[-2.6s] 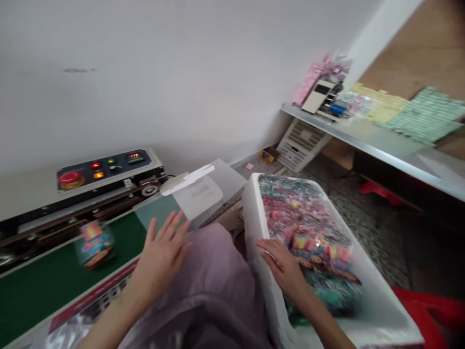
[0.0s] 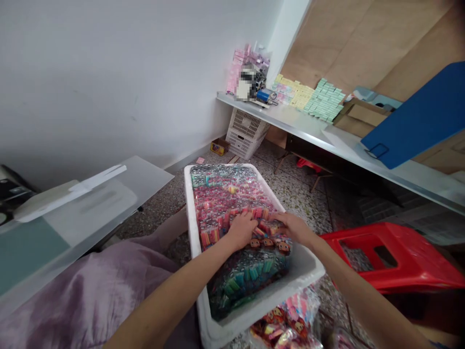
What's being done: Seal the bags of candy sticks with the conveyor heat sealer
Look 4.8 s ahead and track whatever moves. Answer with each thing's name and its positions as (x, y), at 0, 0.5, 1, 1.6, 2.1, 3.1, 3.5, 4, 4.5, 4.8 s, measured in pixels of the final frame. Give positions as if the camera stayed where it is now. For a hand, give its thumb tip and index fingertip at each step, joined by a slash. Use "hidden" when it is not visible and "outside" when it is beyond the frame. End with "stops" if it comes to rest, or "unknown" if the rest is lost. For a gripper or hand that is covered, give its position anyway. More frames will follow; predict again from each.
small bunch of candy bags: (256, 230) (259, 228) (244, 230) (89, 230) (86, 217) hidden hidden hidden hidden hidden
large bunch of candy bags: (276, 234) (285, 231) (287, 221) (156, 209) (138, 204) (103, 192) (111, 192) (102, 192) (106, 190) (106, 190)
bag of candy sticks: hidden hidden hidden hidden hidden (44, 234) (38, 236) (8, 253) outside outside
bag of candy sticks: hidden hidden hidden hidden hidden hidden (60, 216) (45, 228) (25, 240) (4, 260)
bag of candy sticks: hidden hidden hidden hidden hidden hidden hidden hidden (72, 219) (52, 232)
left hand: (252, 228)/(253, 229) (252, 222)/(258, 223) (231, 213)/(236, 213) (56, 215)/(62, 210) (48, 228)/(63, 212) (44, 248)/(52, 226) (50, 246)/(55, 224) (21, 256)/(28, 235) (52, 240)/(55, 220) (16, 261)/(20, 240)
right hand: (275, 231)/(267, 221) (285, 225)/(275, 216) (291, 211)/(284, 204) (147, 196)/(142, 191) unknown

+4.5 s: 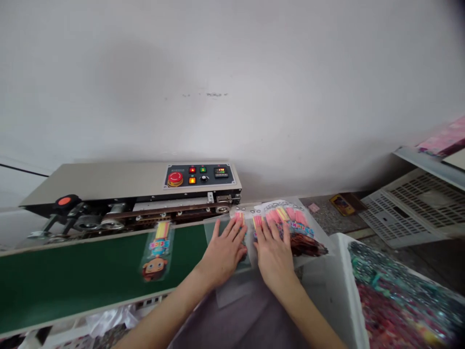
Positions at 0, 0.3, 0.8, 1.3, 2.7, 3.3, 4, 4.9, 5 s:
bag of candy sticks: (238, 236) (222, 237) (149, 252) (149, 252) hidden hidden hidden hidden hidden
bag of candy sticks: (258, 235) (246, 236) (240, 238) (223, 239) hidden hidden hidden hidden hidden
bag of candy sticks: hidden hidden hidden (254, 231) (234, 234) (178, 244) (35, 277) hidden hidden
bag of candy sticks: hidden hidden hidden hidden (250, 233) (239, 238) (237, 237) (182, 245) (182, 245)
left hand: (248, 247)/(249, 227) (230, 247)/(231, 229) (248, 248)/(248, 230) (224, 246)/(227, 228) (243, 253)/(242, 230) (211, 249)/(212, 229) (241, 252)/(241, 233) (234, 242)/(239, 228) (245, 245)/(252, 228)
right hand: (259, 239)/(257, 224) (243, 241)/(242, 227) (294, 228)/(294, 215) (248, 241)/(247, 225) (248, 241)/(250, 220) (235, 240)/(236, 224) (249, 244)/(248, 227) (246, 243)/(244, 227) (256, 238)/(250, 224)

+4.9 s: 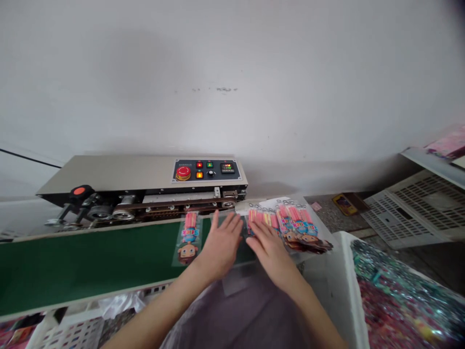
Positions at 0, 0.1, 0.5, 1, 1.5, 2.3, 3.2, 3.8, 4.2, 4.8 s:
bag of candy sticks: (252, 228) (254, 230) (243, 232) (200, 234) (114, 250) hidden hidden hidden hidden hidden
bag of candy sticks: hidden hidden (260, 231) (245, 232) (232, 232) (112, 252) hidden hidden hidden hidden
bag of candy sticks: hidden hidden hidden hidden (246, 232) (237, 231) (110, 248) (110, 248) hidden hidden
bag of candy sticks: hidden hidden hidden hidden hidden (250, 232) (217, 231) (118, 249) (118, 249) hidden
bag of candy sticks: hidden hidden hidden hidden hidden (261, 230) (245, 228) (234, 230) (180, 239) (180, 239)
bag of candy sticks: hidden hidden hidden hidden hidden hidden hidden (278, 226) (253, 228) (248, 231)
left hand: (239, 236)/(243, 222) (249, 240)/(256, 223) (239, 241)/(247, 223) (222, 236)/(227, 221) (232, 239)/(235, 221) (239, 241)/(242, 224) (225, 238)/(222, 220) (244, 243)/(244, 225) (251, 237)/(249, 223) (261, 252)/(260, 233)
right hand: (251, 237)/(249, 222) (260, 233)/(255, 219) (264, 236)/(258, 220) (249, 233)/(243, 218) (248, 235)/(244, 218) (253, 238)/(251, 220) (240, 236)/(240, 221) (267, 231)/(271, 217) (270, 227)/(271, 213) (255, 214)/(243, 211)

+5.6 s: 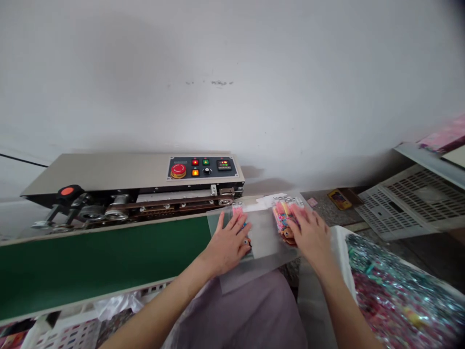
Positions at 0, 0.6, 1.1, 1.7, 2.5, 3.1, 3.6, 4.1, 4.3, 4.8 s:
large bunch of candy bags: (291, 223) (284, 225) (285, 224) (281, 220) (289, 225) (289, 225) (283, 224) (287, 225) (289, 226) (282, 227)
bag of candy sticks: (241, 230) (183, 233) (95, 254) hidden hidden hidden hidden hidden hidden hidden
bag of candy sticks: hidden (256, 224) (253, 228) (192, 233) (192, 233) hidden hidden hidden hidden hidden
bag of candy sticks: hidden hidden (271, 228) (251, 225) (174, 238) (174, 238) hidden hidden hidden hidden
bag of candy sticks: hidden hidden hidden (271, 221) (248, 229) (243, 230) (241, 229) (190, 233) stops
bag of candy sticks: hidden hidden hidden hidden hidden hidden (262, 223) (244, 227) (240, 230) (179, 237)
bag of candy sticks: hidden hidden hidden hidden hidden hidden hidden hidden (262, 227) (246, 233)
left hand: (250, 245)/(252, 225) (228, 235)/(228, 222) (258, 236)/(258, 219) (250, 234)/(248, 218) (255, 238)/(255, 220) (249, 242)/(249, 222) (246, 240)/(247, 222) (246, 233)/(247, 218) (246, 239)/(247, 222) (252, 241)/(253, 224)
right hand: (290, 220)/(292, 208) (244, 223)/(253, 208) (277, 224)/(272, 210) (274, 221)/(272, 208) (267, 224)/(268, 208) (250, 212)/(241, 207) (265, 217)/(261, 207) (266, 222)/(264, 208) (258, 227)/(259, 210) (264, 226)/(256, 212)

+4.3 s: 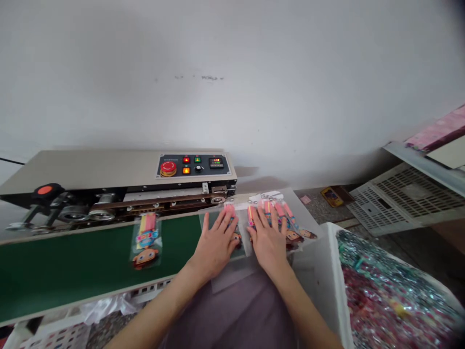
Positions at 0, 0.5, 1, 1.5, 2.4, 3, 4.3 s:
bag of candy sticks: (232, 228) (169, 237) (169, 237) hidden hidden hidden hidden
bag of candy sticks: (254, 225) (238, 231) (237, 230) (197, 232) (13, 267) hidden hidden
bag of candy sticks: hidden hidden hidden (245, 224) (237, 228) (228, 234) (222, 227)
left hand: (238, 237)/(239, 220) (243, 239)/(245, 222) (242, 240)/(243, 222) (218, 232)/(219, 218) (241, 239)/(245, 229) (237, 222)/(237, 217) (233, 237)/(229, 219)
right hand: (250, 225)/(251, 208) (256, 224)/(248, 210) (256, 216)/(246, 203) (237, 222)/(242, 206) (244, 204)/(239, 201) (254, 217)/(252, 220) (249, 230)/(244, 217)

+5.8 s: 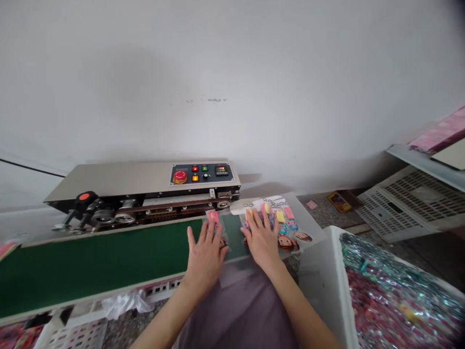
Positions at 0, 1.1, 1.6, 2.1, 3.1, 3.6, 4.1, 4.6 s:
large bunch of candy bags: (280, 225) (275, 226) (274, 221) (279, 223) (273, 226) (270, 225) (279, 225) (276, 224)
bag of candy sticks: (217, 233) (35, 262) hidden hidden hidden hidden hidden hidden
bag of candy sticks: (250, 228) (221, 230) (149, 245) (149, 245) hidden hidden hidden hidden
bag of candy sticks: hidden hidden (259, 227) (250, 227) (217, 232) (146, 247) (146, 247) hidden
bag of candy sticks: hidden hidden hidden (265, 225) (247, 227) (237, 228) (176, 240) (176, 240)
left hand: (225, 242)/(224, 226) (227, 243)/(227, 225) (244, 253)/(243, 238) (259, 239)/(257, 222) (231, 234)/(229, 220) (243, 238)/(242, 220) (245, 236)/(259, 223) (262, 240)/(262, 226)
right hand: (247, 227)/(249, 212) (246, 230)/(248, 215) (263, 228)/(261, 214) (274, 224)/(271, 212) (259, 228)/(253, 215) (255, 229)/(256, 213) (271, 227)/(273, 218) (269, 217)/(264, 208)

